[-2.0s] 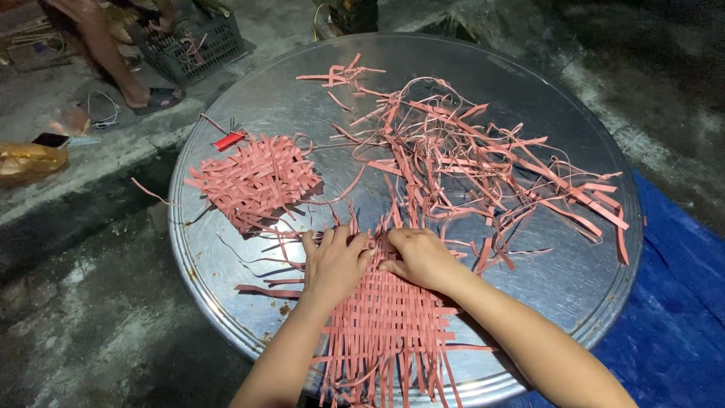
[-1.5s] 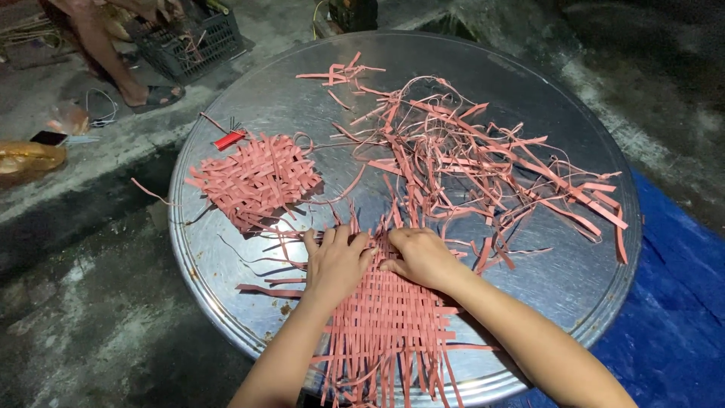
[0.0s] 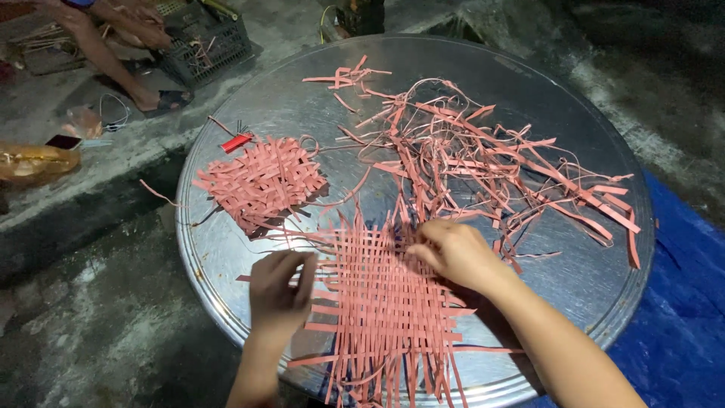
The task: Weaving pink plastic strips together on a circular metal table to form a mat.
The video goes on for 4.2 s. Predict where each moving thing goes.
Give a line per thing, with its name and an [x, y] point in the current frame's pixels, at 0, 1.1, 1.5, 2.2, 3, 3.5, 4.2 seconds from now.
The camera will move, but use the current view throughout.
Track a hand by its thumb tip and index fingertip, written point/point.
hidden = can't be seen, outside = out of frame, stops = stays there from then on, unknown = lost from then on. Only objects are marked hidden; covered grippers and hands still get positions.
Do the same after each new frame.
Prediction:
large pink woven mat with long loose ends: [387, 295] [389, 297] [389, 295] [393, 287] [379, 261] [366, 251] [369, 250]
left hand: [315, 256]/[317, 266] [296, 308]/[295, 327] [301, 312]/[300, 317] [313, 293]/[321, 300] [327, 258]/[316, 242] [309, 239]/[304, 224] [325, 239]/[323, 220]
right hand: [409, 253]/[430, 251] [422, 238]/[442, 231] [424, 234]/[439, 236] [439, 221]/[442, 221] [451, 210]/[457, 213] [458, 206]/[462, 206] [442, 224]/[451, 198]

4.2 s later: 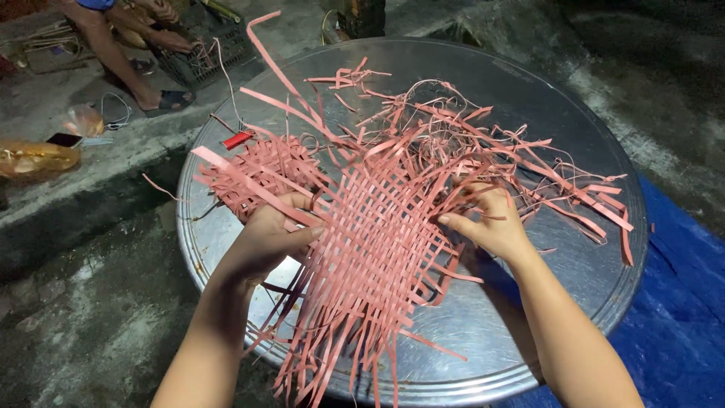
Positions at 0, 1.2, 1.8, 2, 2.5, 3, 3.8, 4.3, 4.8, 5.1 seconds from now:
right hand: [441, 217]/[450, 192] [458, 211]/[465, 216] [456, 209]/[464, 217] stops

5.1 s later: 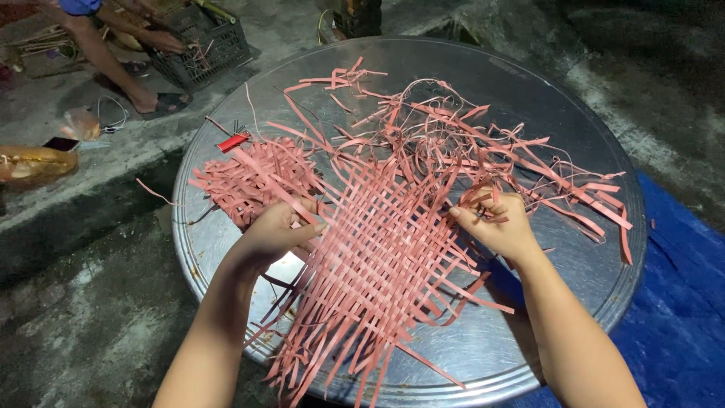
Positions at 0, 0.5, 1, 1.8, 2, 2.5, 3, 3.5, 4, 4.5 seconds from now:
large pink woven mat with long loose ends: [377, 250] [379, 252] [384, 257] [395, 266] [395, 279] stops
left hand: [326, 227]/[326, 213] [326, 228]/[327, 217] [326, 236]/[328, 233] [328, 252]/[325, 259] [300, 257]/[297, 263] [384, 247]/[365, 224] [388, 251]/[371, 228] stops
right hand: [452, 207]/[465, 219] [467, 211]/[476, 219] [466, 211]/[479, 218] [457, 211]/[472, 217] [446, 220]/[459, 223] stops

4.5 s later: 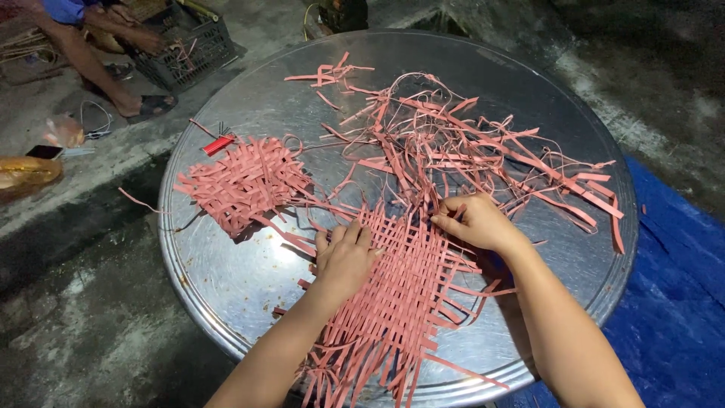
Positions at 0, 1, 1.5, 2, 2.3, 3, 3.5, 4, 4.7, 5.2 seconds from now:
large pink woven mat with long loose ends: [389, 283] [383, 266] [383, 264] [387, 265] [389, 265] [387, 289] [389, 287] [387, 287] [384, 292] [383, 292]
left hand: [379, 250]/[367, 230] [311, 262]/[292, 255] [317, 270]/[318, 268] [320, 272]/[322, 280] [321, 275]/[320, 283] [311, 279]/[303, 274] [380, 240]/[369, 227] [390, 241]/[386, 222] stops
right hand: [434, 220]/[446, 226] [455, 203]/[462, 205] [461, 201]/[467, 205] [462, 197]/[470, 202] [459, 198]/[466, 202] [444, 223]/[453, 224] [438, 223]/[446, 219] [419, 240]/[420, 230] [396, 258]/[404, 240] [394, 261]/[404, 243]

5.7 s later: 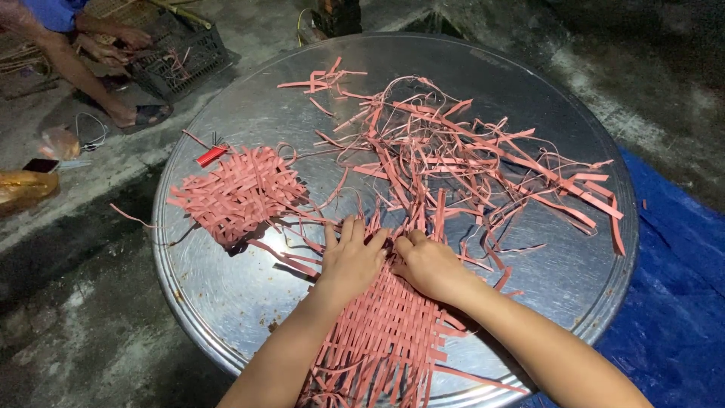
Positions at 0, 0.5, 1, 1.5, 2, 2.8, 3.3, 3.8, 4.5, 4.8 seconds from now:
left hand: [383, 251]/[382, 233] [384, 252]/[385, 232] [295, 308]/[292, 330] [300, 303]/[299, 292] [311, 293]/[315, 289] [289, 265]/[243, 249] [359, 266]/[345, 256] [370, 268]/[349, 250] stops
right hand: [393, 270]/[402, 251] [394, 270]/[403, 252] [394, 269]/[403, 253] [395, 266]/[408, 247] [400, 257]/[410, 238] [400, 252]/[407, 238] [398, 261]/[403, 242] [393, 289]/[396, 255] stops

